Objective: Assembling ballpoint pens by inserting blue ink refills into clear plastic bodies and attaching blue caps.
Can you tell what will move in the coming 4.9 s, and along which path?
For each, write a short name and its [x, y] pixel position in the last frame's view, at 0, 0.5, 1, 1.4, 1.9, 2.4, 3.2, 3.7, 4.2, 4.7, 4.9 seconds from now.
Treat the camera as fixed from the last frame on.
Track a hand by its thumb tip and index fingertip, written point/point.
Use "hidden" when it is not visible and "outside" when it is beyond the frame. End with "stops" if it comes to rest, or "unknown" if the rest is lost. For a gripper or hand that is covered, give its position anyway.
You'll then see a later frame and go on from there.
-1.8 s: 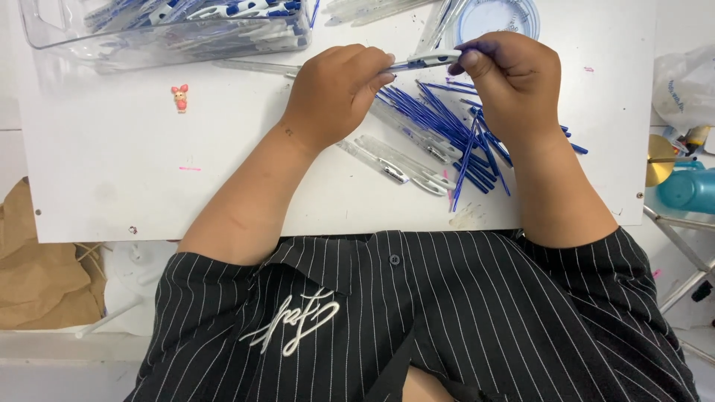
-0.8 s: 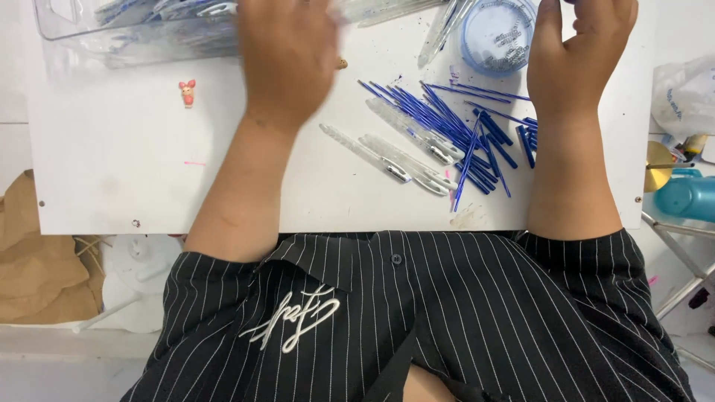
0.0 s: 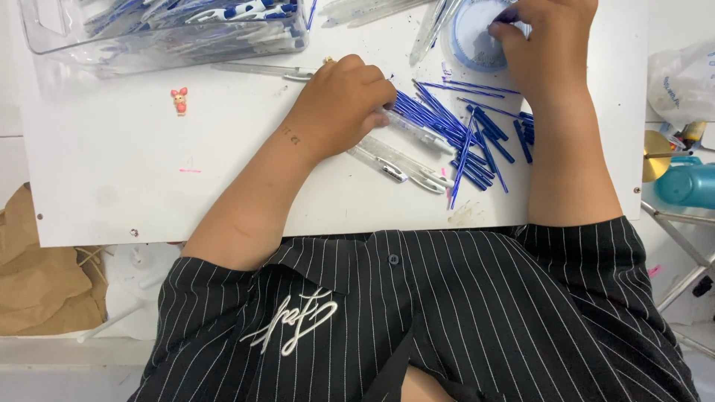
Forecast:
clear pen body with white clip: [409, 126] [418, 115] [424, 69] [419, 51] [406, 33] [403, 29] [414, 37] [421, 48] [422, 52] [421, 55] [425, 59]
blue ink refill: [484, 87] [484, 87] [484, 87] [484, 87] [484, 87] [480, 84] [474, 80] [539, 9] [546, 7] [541, 18] [539, 10]
left hand: [383, 119]/[384, 109] [390, 112]/[385, 103] [378, 75]/[376, 75] [369, 67]/[371, 68] [362, 54]/[368, 54] [360, 56]/[361, 54] [369, 62]/[371, 57] [376, 67]/[376, 63] [376, 69]/[377, 66] [379, 71]/[381, 68] [391, 86]/[395, 70]
right hand: [494, 23]/[500, 19] [497, 15]/[506, 38] [502, 22]/[494, 14] [486, 32]/[476, 26] [468, 45]/[465, 45] [453, 89]/[456, 78] [491, 44]/[480, 22] [514, 15]/[521, 5] [501, 18]/[526, 6] [478, 32]/[488, 21] [476, 33]/[484, 22]

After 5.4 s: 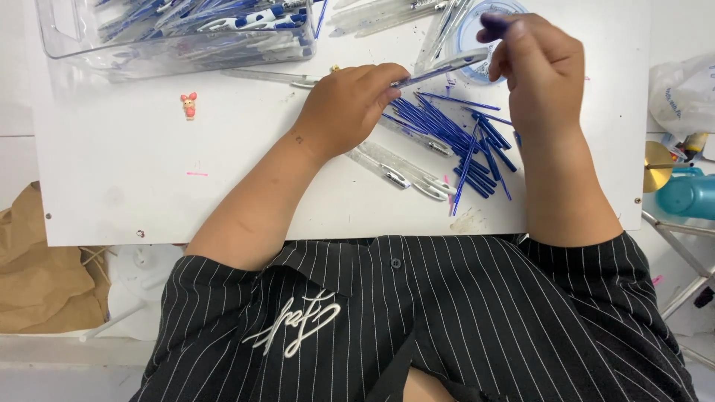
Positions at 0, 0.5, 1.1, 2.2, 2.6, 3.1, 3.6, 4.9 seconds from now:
clear pen body with white clip: [431, 74] [427, 66] [423, 68] [416, 56] [419, 58] [420, 73] [422, 62] hidden
blue pen cap: hidden hidden [531, 111] [503, 27] [499, 38] [461, 67] [468, 54] hidden
left hand: [396, 91]/[403, 79] [392, 86]/[398, 77] [389, 87]/[397, 77] [376, 78]/[391, 62] [376, 79]/[392, 62] [382, 85]/[398, 70] [379, 79]/[393, 64] [390, 92]/[398, 70]
right hand: [514, 27]/[488, 54] [574, 74]/[572, 64] [549, 116]/[544, 111] [535, 29]/[532, 21] [521, 36]/[516, 29] [484, 62]/[476, 75] [492, 48]/[486, 47] [513, 31]/[513, 16]

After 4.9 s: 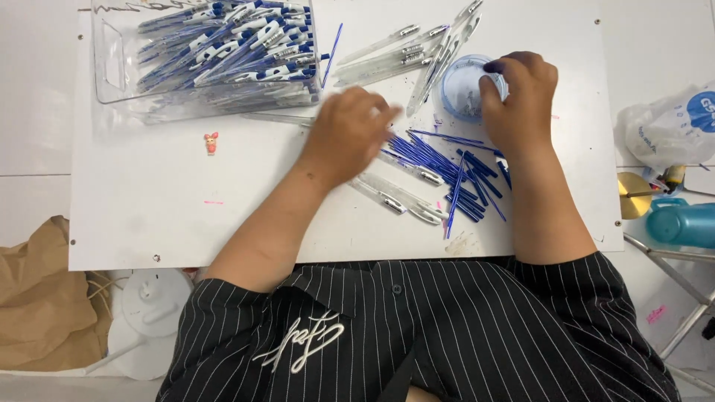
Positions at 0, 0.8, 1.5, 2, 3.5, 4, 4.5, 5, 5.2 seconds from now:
clear pen body with white clip: [404, 195] [410, 193] [428, 158] [416, 108] [407, 98] [413, 106] [413, 105] [416, 109] [396, 93]
blue ink refill: [446, 136] [446, 136] [446, 136] [446, 136] [483, 103] [528, 73] [428, 101] hidden hidden
left hand: [386, 130]/[392, 111] [396, 181]/[387, 182] [397, 152]/[397, 151] [377, 122]/[392, 112] [377, 115]/[384, 105] [381, 120]/[389, 111] [382, 120]/[389, 110] [382, 122]/[390, 113] [373, 109]/[383, 99]
right hand: [488, 79]/[487, 69] [472, 98]/[479, 88] [502, 68]/[500, 68] [468, 91]/[462, 85] [482, 94]/[476, 81] [512, 73]/[489, 76] [455, 122]/[451, 110] [524, 170]/[536, 149] [491, 197]/[534, 129]

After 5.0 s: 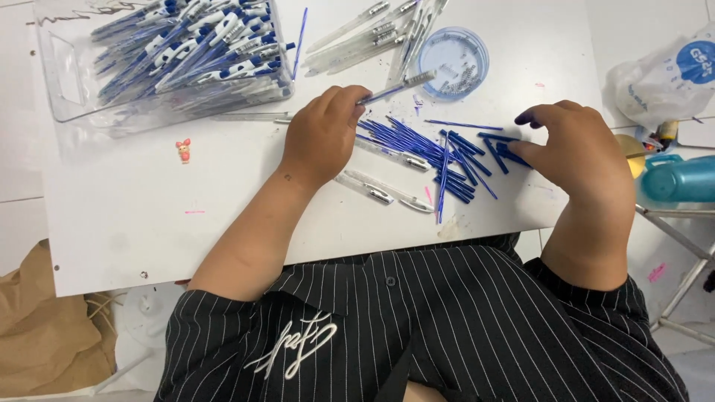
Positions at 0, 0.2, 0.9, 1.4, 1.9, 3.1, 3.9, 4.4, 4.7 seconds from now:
clear pen body with white clip: [389, 92] [364, 77] [398, 89] [390, 85] [390, 89] [377, 80] [380, 87] [379, 83] [382, 92]
blue pen cap: hidden hidden hidden hidden [449, 116] [437, 68] [447, 63] [445, 67] [435, 83]
pile of blue refills and caps: [440, 153] [443, 153] [394, 132] [403, 134] stops
left hand: [356, 109]/[364, 99] [343, 96]/[353, 85] [366, 109]/[374, 96] [359, 103]/[368, 91] [360, 105]/[367, 94] [349, 98]/[354, 87] [351, 100]/[358, 89] stops
right hand: [509, 144]/[520, 121] [478, 175]/[516, 100] [391, 162]/[400, 112] [443, 129]/[442, 117] [448, 127]/[446, 109] [457, 68]/[454, 58] [469, 66]/[466, 57] [462, 69]/[461, 61] [450, 82]/[443, 79]

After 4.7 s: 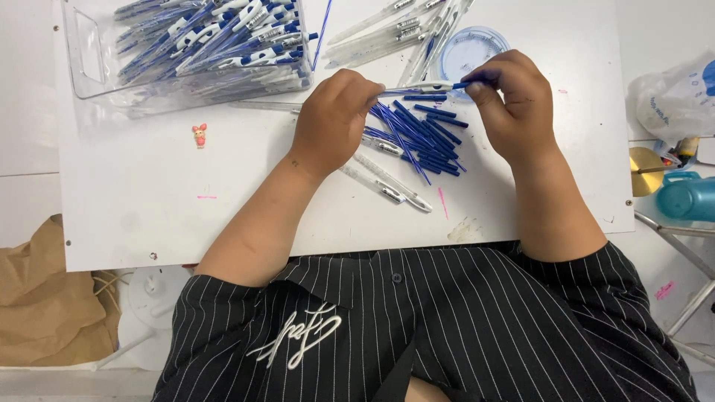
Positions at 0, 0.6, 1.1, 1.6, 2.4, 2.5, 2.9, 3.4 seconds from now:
clear pen body with white clip: [404, 90] [408, 91] [417, 98] [417, 103] hidden hidden hidden hidden
clear pen body with white clip: [373, 142] [373, 142] [373, 142] [373, 142] [373, 142] [373, 142] [366, 138] [381, 119]
left hand: [367, 97]/[379, 90] [372, 98]/[383, 91] [368, 110]/[384, 107] [371, 111]/[388, 112] [219, 36]/[210, 10] [260, 37]/[260, 13] [368, 142]/[371, 130] [383, 122]/[382, 120]
right hand: [474, 84]/[468, 80] [477, 80]/[475, 85] [475, 80]/[477, 95] [479, 75]/[479, 111] [524, 44]/[513, 42] [505, 50]/[501, 48] [495, 62]/[489, 54] [481, 60]/[483, 56]

